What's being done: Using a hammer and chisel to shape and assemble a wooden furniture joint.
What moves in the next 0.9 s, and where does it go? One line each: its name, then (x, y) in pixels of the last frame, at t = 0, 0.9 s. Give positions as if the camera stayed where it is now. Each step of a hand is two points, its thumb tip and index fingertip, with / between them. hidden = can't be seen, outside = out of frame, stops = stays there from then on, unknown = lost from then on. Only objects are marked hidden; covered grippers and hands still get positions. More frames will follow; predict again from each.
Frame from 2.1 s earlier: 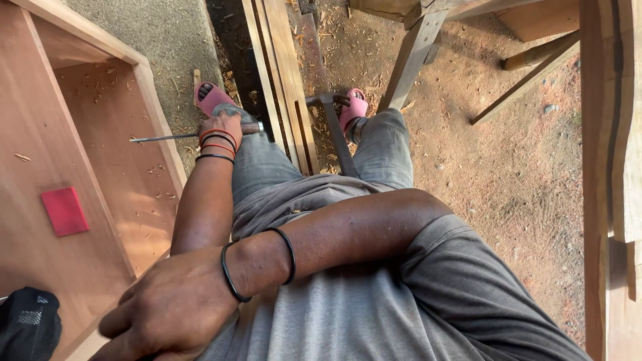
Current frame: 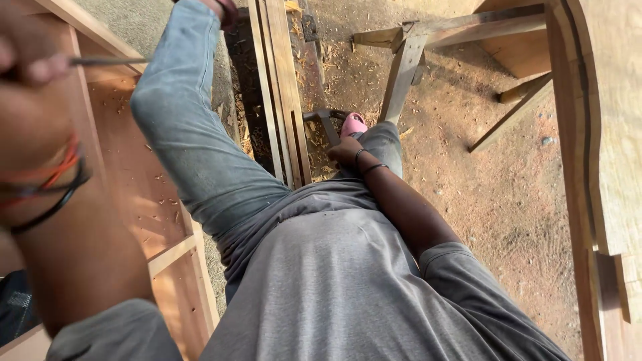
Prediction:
claw hammer with black handle: (332, 135) (401, 205)
right hand: (336, 162)/(337, 160) (405, 235)/(418, 239)

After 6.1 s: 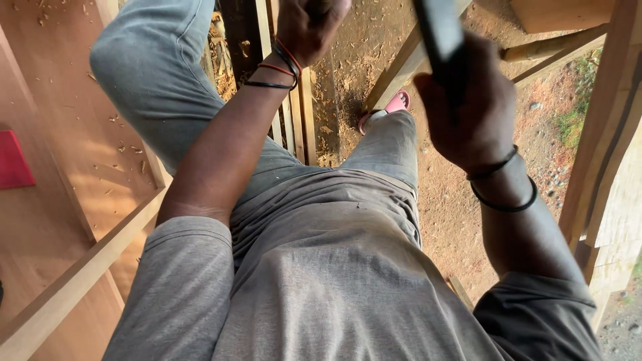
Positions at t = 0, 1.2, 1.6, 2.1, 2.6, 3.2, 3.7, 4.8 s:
claw hammer with black handle: (439, 30) (461, 7) (349, 47) (387, 24) (433, 23) (394, 41) (348, 57) (354, 42)
wooden-handled chisel: hidden (302, 6) (296, 27) (302, 15) (300, 18) (298, 20) (292, 30) (294, 16)
right hand: (419, 80)/(452, 45) (432, 67)/(474, 24) (378, 108)/(392, 75) (402, 101)/(429, 65) (400, 105)/(436, 64) (386, 120)/(409, 89) (367, 120)/(384, 90) (361, 114)/(385, 76)

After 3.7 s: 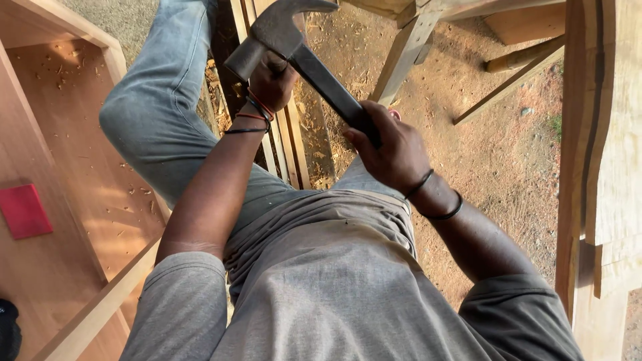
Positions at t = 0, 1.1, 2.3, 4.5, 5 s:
claw hammer with black handle: (323, 82) (325, 69) (383, 183) (384, 175) (384, 171)
wooden-handled chisel: (276, 66) (276, 54) (277, 97) hidden hidden
left hand: (300, 60)/(298, 59) (300, 59)/(298, 66) (299, 81)/(287, 97) unknown
right hand: (348, 135)/(360, 107) (342, 130)/(358, 95) (392, 218)/(404, 202) (393, 209)/(403, 194) (394, 202)/(405, 188)

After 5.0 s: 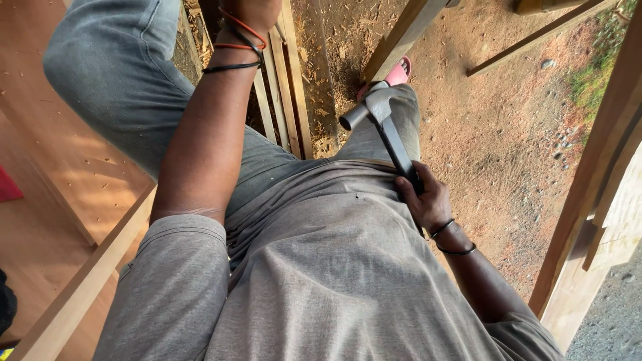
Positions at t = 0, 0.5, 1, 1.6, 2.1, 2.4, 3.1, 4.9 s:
claw hammer with black handle: (393, 142) (533, 32) (426, 25) (359, 35) (342, 40) (435, 34) (367, 41) (394, 148)
wooden-handled chisel: hidden outside outside outside (290, 3) (290, 3) (290, 3) hidden
right hand: (399, 179)/(412, 163) (462, 101)/(500, 48) (415, 101)/(451, 65) (374, 116)/(397, 79) (369, 112)/(389, 73) (392, 116)/(436, 74) (372, 114)/(405, 74) (399, 190)/(411, 174)

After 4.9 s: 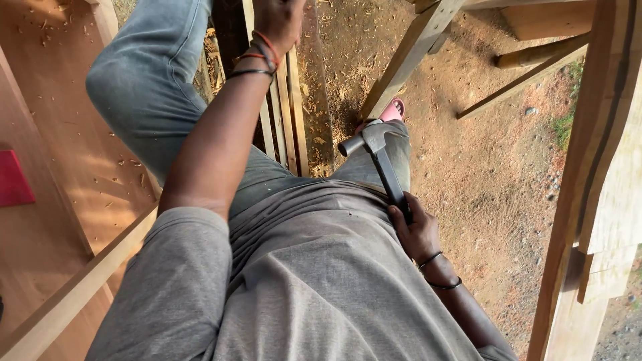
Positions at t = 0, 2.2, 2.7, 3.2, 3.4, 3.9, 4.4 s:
claw hammer with black handle: (385, 170) (447, 54) (330, 60) (381, 25) (329, 62) (334, 58) (473, 32)
wooden-handled chisel: hidden hidden hidden (288, 14) (284, 32) (289, 30) (287, 21)
left hand: outside/(299, 15) (311, 6)/(306, 23) (305, 9)/(306, 21) (310, 12)/(303, 24) (306, 25)/(303, 37) (311, 24)/(309, 33) (314, 18)/(304, 36)
right hand: (391, 209)/(402, 195) (433, 114)/(449, 93) (356, 112)/(367, 73) (373, 103)/(388, 73) (357, 120)/(368, 81) (367, 114)/(385, 72) (423, 99)/(470, 47)

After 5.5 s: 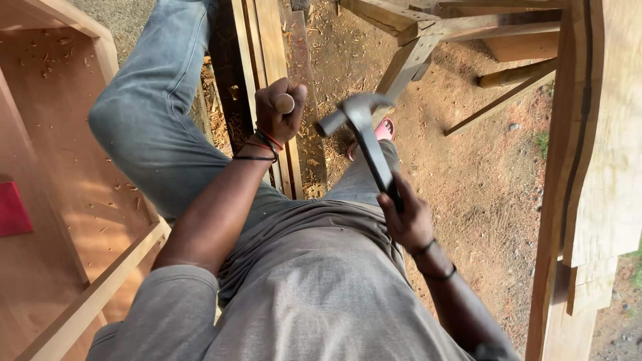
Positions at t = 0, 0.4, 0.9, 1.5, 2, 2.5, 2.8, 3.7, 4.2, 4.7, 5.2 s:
claw hammer with black handle: (373, 152) (379, 186) (383, 177) (384, 178) (384, 178) (395, 123) (444, 66) (335, 95) (329, 97) (396, 82) (342, 97)
wooden-handled chisel: (283, 105) (276, 63) (259, 37) (275, 37) (276, 42) (293, 48) (295, 56) (294, 72) (295, 78) (290, 80) (294, 73)
left hand: (304, 80)/(289, 97) outside/(275, 23) (280, 16)/(272, 50) (295, 14)/(286, 45) (292, 23)/(289, 51) (315, 40)/(314, 49) (317, 52)/(310, 66) (314, 65)/(311, 62) (319, 67)/(313, 72) (316, 68)/(308, 78) (313, 72)/(310, 75)
right hand: (380, 197)/(392, 173) (389, 224)/(400, 205) (390, 215)/(400, 199) (390, 213)/(401, 197) (391, 214)/(401, 197) (399, 173)/(414, 150) (408, 131)/(448, 90) (362, 155)/(370, 105) (366, 157)/(364, 119) (378, 155)/(400, 119) (356, 159)/(366, 118)

